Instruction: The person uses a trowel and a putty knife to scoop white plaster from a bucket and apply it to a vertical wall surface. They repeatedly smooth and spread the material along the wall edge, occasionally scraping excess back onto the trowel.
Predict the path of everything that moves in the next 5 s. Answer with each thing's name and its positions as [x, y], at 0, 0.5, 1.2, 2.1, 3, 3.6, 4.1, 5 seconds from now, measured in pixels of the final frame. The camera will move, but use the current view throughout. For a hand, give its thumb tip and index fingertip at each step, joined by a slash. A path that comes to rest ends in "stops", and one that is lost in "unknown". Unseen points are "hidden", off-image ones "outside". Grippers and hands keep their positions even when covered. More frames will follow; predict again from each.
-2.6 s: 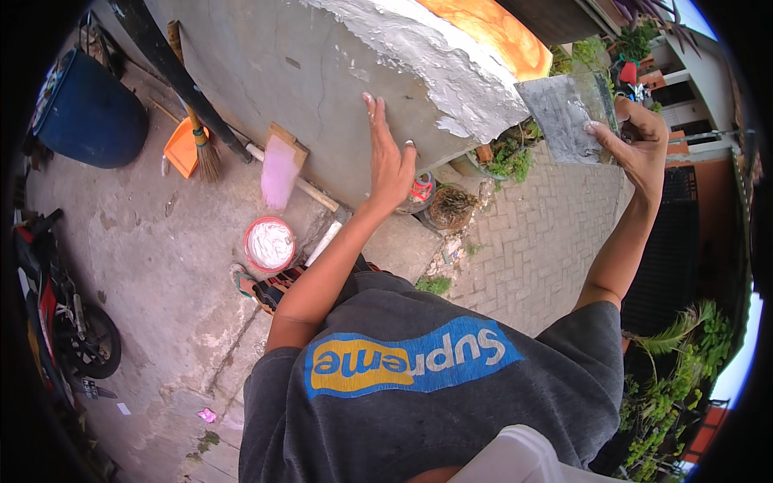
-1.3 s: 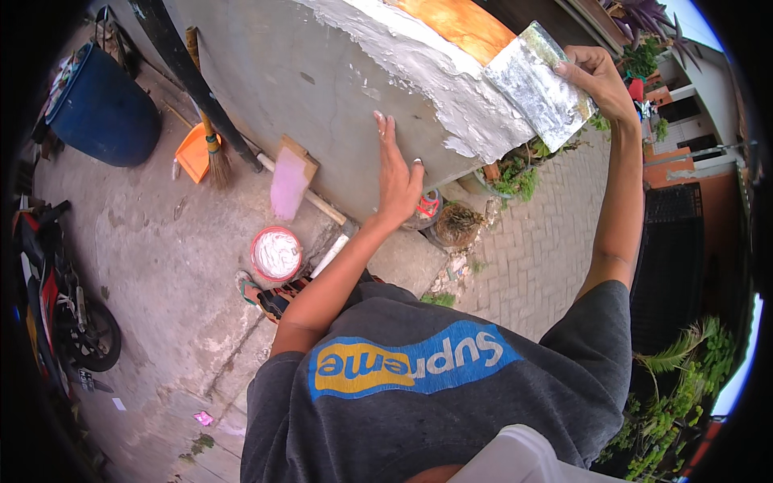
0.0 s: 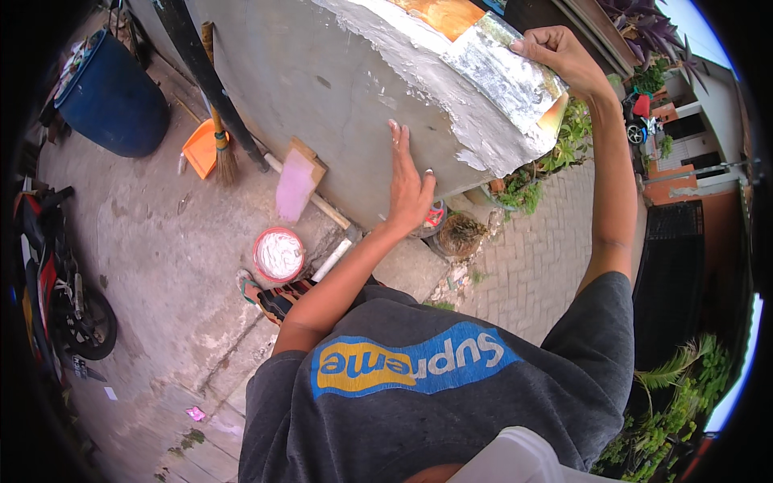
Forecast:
wide rectangular metal trowel: [505, 72] [484, 36] [398, 50] [343, 147] [235, 300] [249, 287] [222, 250] [192, 237]
putty knife with yellow handle: hidden hidden hidden hidden [293, 250] [306, 257] [269, 230] [221, 198]
left hand: [426, 172]/[400, 127] [425, 173]/[401, 128] [415, 108]/[369, 70] [320, 159]/[326, 133] [230, 309]/[229, 309] [245, 291]/[244, 291] [220, 259]/[213, 254] [191, 257]/[176, 239]
right hand: [512, 50]/[517, 67] [495, 10]/[525, 30] [402, 37]/[431, 31] [370, 175]/[356, 171] [300, 265]/[300, 253] [311, 260]/[311, 254] [280, 234]/[277, 227] [235, 216]/[232, 199]

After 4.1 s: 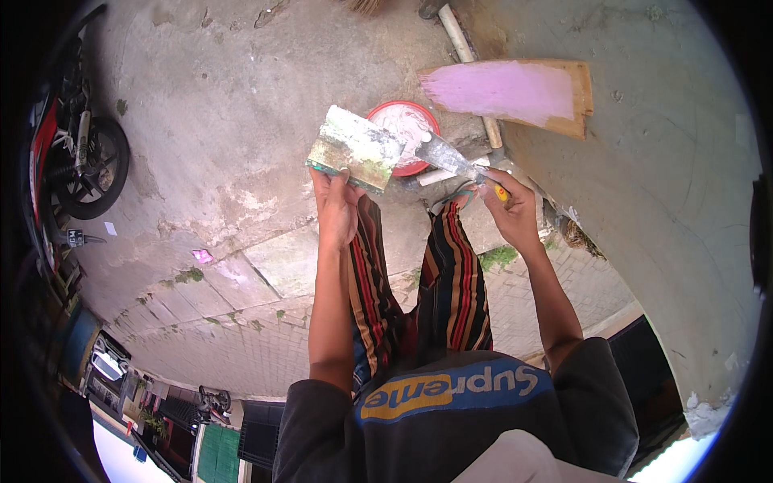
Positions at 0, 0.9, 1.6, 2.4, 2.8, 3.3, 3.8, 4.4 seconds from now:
wide rectangular metal trowel: [354, 149] [449, 389] outside [487, 482] outside outside [355, 350] [293, 19]
putty knife with yellow handle: [464, 167] [604, 355] [586, 398] [576, 437] [568, 433] [597, 371] [542, 390] [714, 385]
left hand: [347, 170]/[330, 145] [420, 415]/[379, 380] outside outside outside outside [327, 361]/[273, 346] outside
right hand: [482, 191]/[481, 172] [591, 414]/[617, 389] [580, 437]/[598, 419] [573, 467]/[592, 450] [563, 463]/[581, 449] [607, 411]/[614, 387] [565, 420]/[557, 403] [670, 442]/[700, 400]

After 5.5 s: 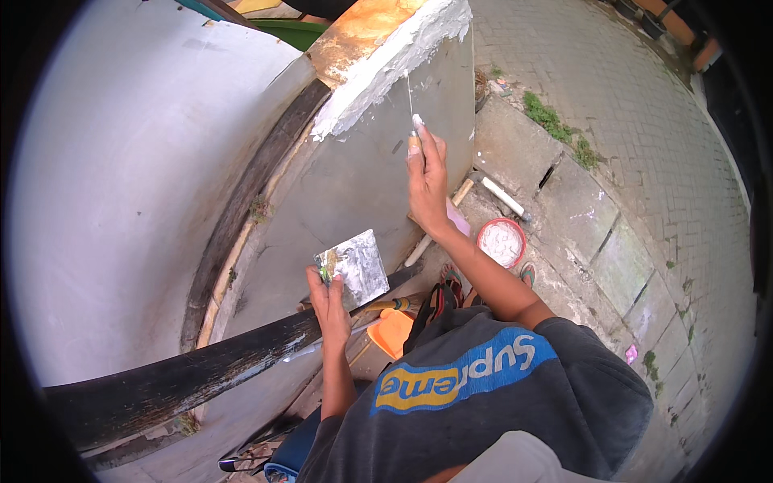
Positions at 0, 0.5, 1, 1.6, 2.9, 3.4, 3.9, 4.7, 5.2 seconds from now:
putty knife with yellow handle: [413, 115] [403, 110] [390, 112] [408, 112] [405, 100] [370, 135] [394, 110] [381, 123] [380, 115]
right hand: [414, 149]/[416, 122] [401, 148]/[407, 123] [381, 149]/[391, 124] [401, 159]/[412, 129] [397, 132]/[402, 107] [368, 169]/[371, 143] [391, 145]/[393, 122] [383, 158]/[379, 135] [389, 146]/[381, 124]

